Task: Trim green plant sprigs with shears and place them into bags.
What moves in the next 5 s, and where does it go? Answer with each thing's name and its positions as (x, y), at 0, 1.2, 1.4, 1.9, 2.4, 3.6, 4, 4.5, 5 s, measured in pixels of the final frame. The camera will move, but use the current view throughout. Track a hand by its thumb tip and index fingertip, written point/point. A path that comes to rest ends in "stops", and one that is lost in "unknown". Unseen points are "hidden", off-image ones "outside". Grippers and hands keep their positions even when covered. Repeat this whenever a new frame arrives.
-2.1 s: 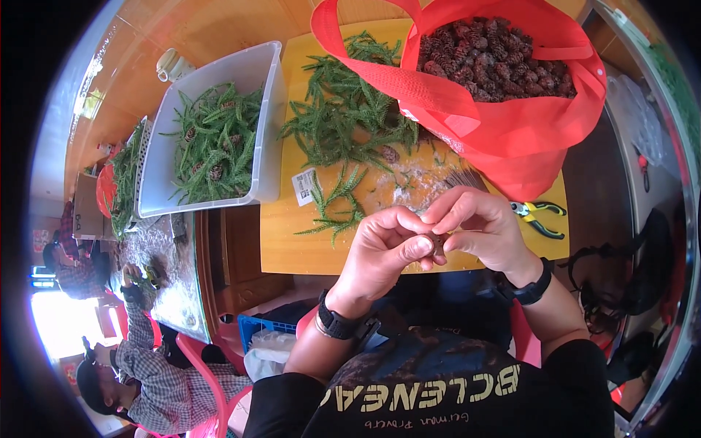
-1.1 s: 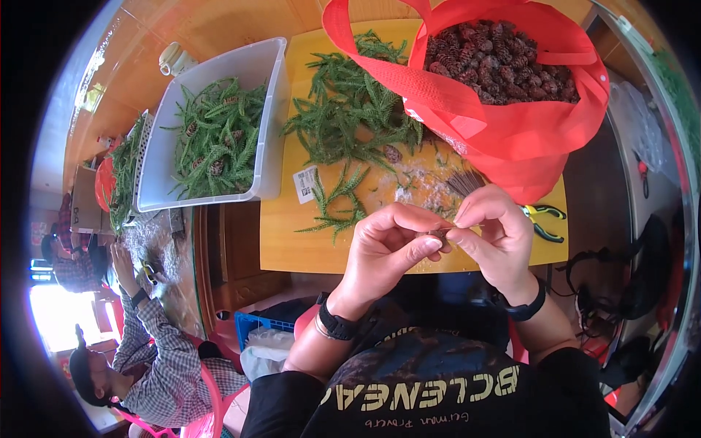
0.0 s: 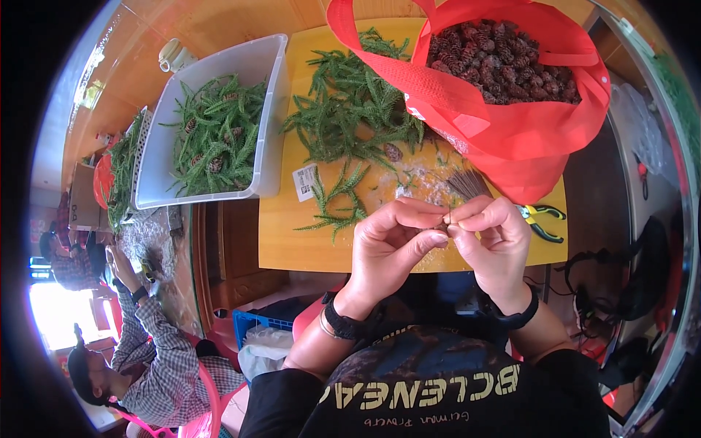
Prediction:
small brown pine cone with wire: (441, 229) (423, 226) (418, 223) (425, 222) (425, 225) (428, 227) (423, 230) (424, 214) (419, 223)
yellow and black pliers: (530, 216) (528, 218) (540, 225) (505, 234) (492, 233) (493, 235) (489, 235) (489, 225) (490, 231)
left hand: (440, 241)/(437, 225) (406, 219)/(411, 210) (401, 216)/(407, 205) (406, 221)/(407, 207) (406, 227)/(404, 213) (411, 225)/(409, 215) (399, 215)/(409, 217) (433, 231)/(415, 197) (400, 209)/(419, 207)
right hand: (453, 233)/(467, 231) (541, 238)/(548, 220) (553, 245)/(559, 237) (513, 274)/(515, 254) (501, 266)/(516, 252) (495, 264)/(522, 253) (491, 262)/(518, 252) (495, 254)/(515, 242) (494, 255)/(519, 248)

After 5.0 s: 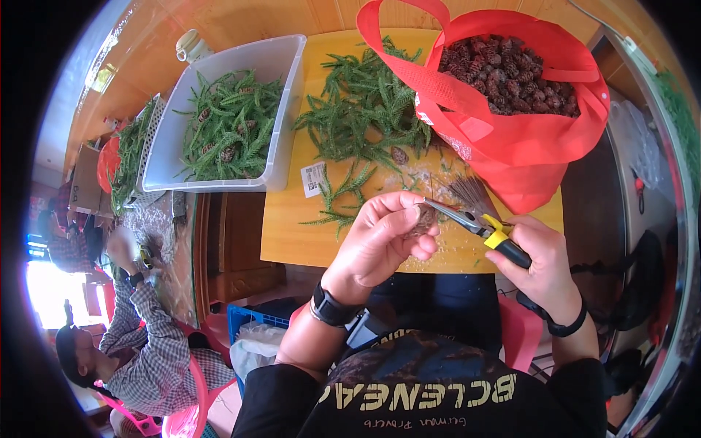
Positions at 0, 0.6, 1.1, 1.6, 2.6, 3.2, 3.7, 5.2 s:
small brown pine cone with wire: (423, 219) (424, 214) (410, 203) (394, 193) (442, 225) (436, 229) (427, 237) (445, 260)
yellow and black pliers: (489, 230) (491, 229) (499, 225) (489, 212) (511, 221) stops
green fir sprig: (337, 199) (337, 199) (337, 199) (337, 199) (337, 199) (363, 185) (401, 210) (417, 237)
left hand: (406, 204)/(423, 205) (416, 216)/(421, 202) (405, 205)/(408, 190) (388, 193)/(393, 179) (418, 230)/(406, 219) (359, 204)/(360, 197) (389, 235)/(395, 207) (410, 248)/(394, 186)
right hand: (492, 255)/(516, 249) (494, 254)/(519, 246) (506, 267)/(524, 248) (496, 255)/(509, 239) (448, 228)/(439, 212) (441, 230)/(434, 213) (426, 248)/(423, 225) (463, 256)/(442, 239)

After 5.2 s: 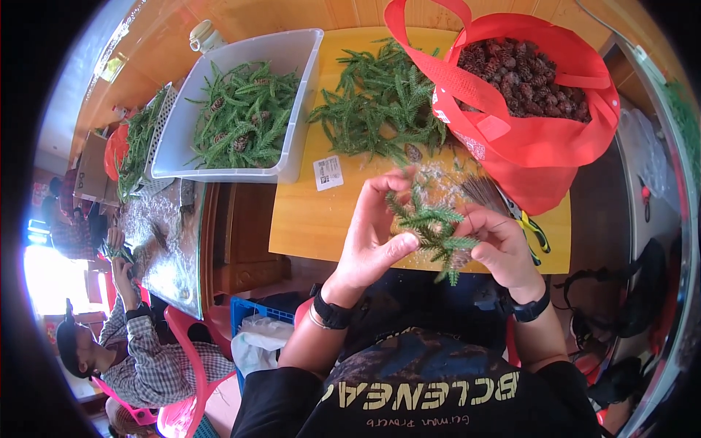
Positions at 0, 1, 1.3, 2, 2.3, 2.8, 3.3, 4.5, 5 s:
small brown pine cone with wire: (459, 256) (469, 256) (469, 256) (466, 256) (456, 250) (453, 237) (447, 226) (453, 231) hidden
green fir sprig: (435, 230) (439, 240) (439, 243) (440, 225) (439, 231) (441, 230) (434, 226) (452, 233) (457, 243)
left hand: (425, 242)/(410, 181) (438, 251)/(439, 225) (427, 243)/(425, 225) (423, 228)/(410, 217) (429, 235)/(416, 226) (433, 239)/(423, 230) (440, 238)/(433, 220) (440, 246)/(440, 234) (446, 256)/(449, 242)
right hand: (478, 252)/(455, 236) (482, 245)/(460, 237) (482, 243)/(456, 235) (452, 272)/(463, 244) (444, 264)/(465, 238) (439, 248)/(472, 203) (445, 238)/(453, 204) (457, 247)/(465, 197) (467, 255)/(457, 222)

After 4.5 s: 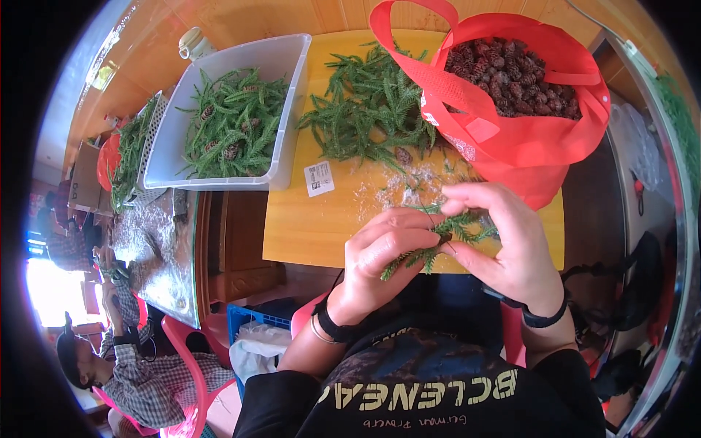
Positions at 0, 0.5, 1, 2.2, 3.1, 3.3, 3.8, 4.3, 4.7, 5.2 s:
yellow and black pliers: (516, 220) (516, 220) (516, 220) (516, 220) (516, 220) (516, 220) (513, 218) (526, 231) (499, 267) (484, 271)
green fir sprig: (440, 239) (444, 248) (442, 260) (443, 256) (444, 248) (444, 249) (446, 267) (426, 292) (420, 307) (415, 309)
left hand: (431, 249)/(430, 239) (437, 260)/(439, 246) (441, 269)/(443, 254) (436, 258)/(435, 249) (433, 255)/(447, 240) (433, 262)/(443, 248) (433, 275)/(429, 262) (407, 304)/(395, 268) (401, 312)/(400, 278) (395, 312)/(401, 283)
right hand: (448, 250)/(453, 201) (458, 258)/(447, 226) (457, 270)/(460, 248) (457, 253)/(461, 245) (460, 246)/(460, 233) (457, 252)/(460, 232) (514, 244)/(524, 225) (537, 247)/(543, 239) (510, 293)/(515, 280) (496, 290)/(505, 272)

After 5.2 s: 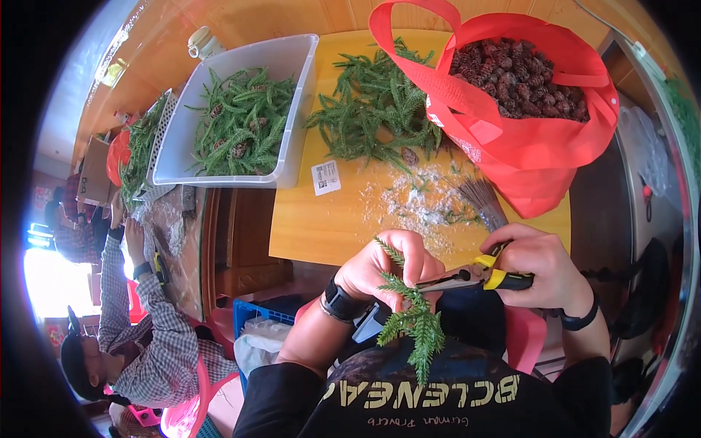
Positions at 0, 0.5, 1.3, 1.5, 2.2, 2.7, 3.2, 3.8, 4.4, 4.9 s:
small brown pine cone with wire: hidden hidden (418, 271) (428, 253) hidden hidden (438, 294) (437, 287) (441, 289) (444, 291)
yellow and black pliers: (486, 274) (488, 272) (494, 255) (496, 240) (504, 232) (495, 216) (476, 185) stops
green fir sprig: (414, 310) (411, 312) (430, 273) (436, 253) (427, 214) (431, 272) (442, 296) (442, 291) (463, 261) (449, 298)
left hand: (393, 312)/(401, 283) (390, 315)/(403, 288) (418, 281)/(406, 248) (431, 265)/(415, 230) (408, 228)/(414, 215) (423, 284)/(409, 257) (429, 307)/(432, 281) (431, 292)/(430, 273) (438, 273)/(447, 259) (439, 292)/(442, 267)
right hand: (498, 294)/(508, 276) (502, 287)/(509, 275) (507, 273)/(517, 261) (513, 261)/(523, 252) (519, 260)/(535, 254) (507, 232)/(514, 217) (456, 290)/(459, 265) (466, 268)/(456, 246) (478, 253)/(478, 236) (473, 267)/(473, 257)

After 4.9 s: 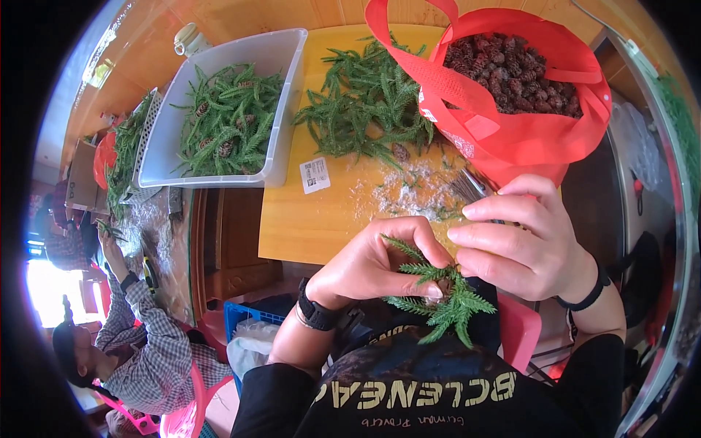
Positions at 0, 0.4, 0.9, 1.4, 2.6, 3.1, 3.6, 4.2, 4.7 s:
green fir sprig: (447, 296) (451, 281) (463, 261) (446, 301) (447, 299) (462, 264) (448, 301) (456, 278) (456, 284)
right hand: (470, 264)/(470, 254) (479, 255)/(479, 233) (480, 243)/(490, 236) (479, 258)/(479, 249) (487, 261)/(489, 245) (483, 252)/(491, 232) (484, 259)/(490, 243) (490, 250)/(495, 239) (471, 254)/(474, 242)

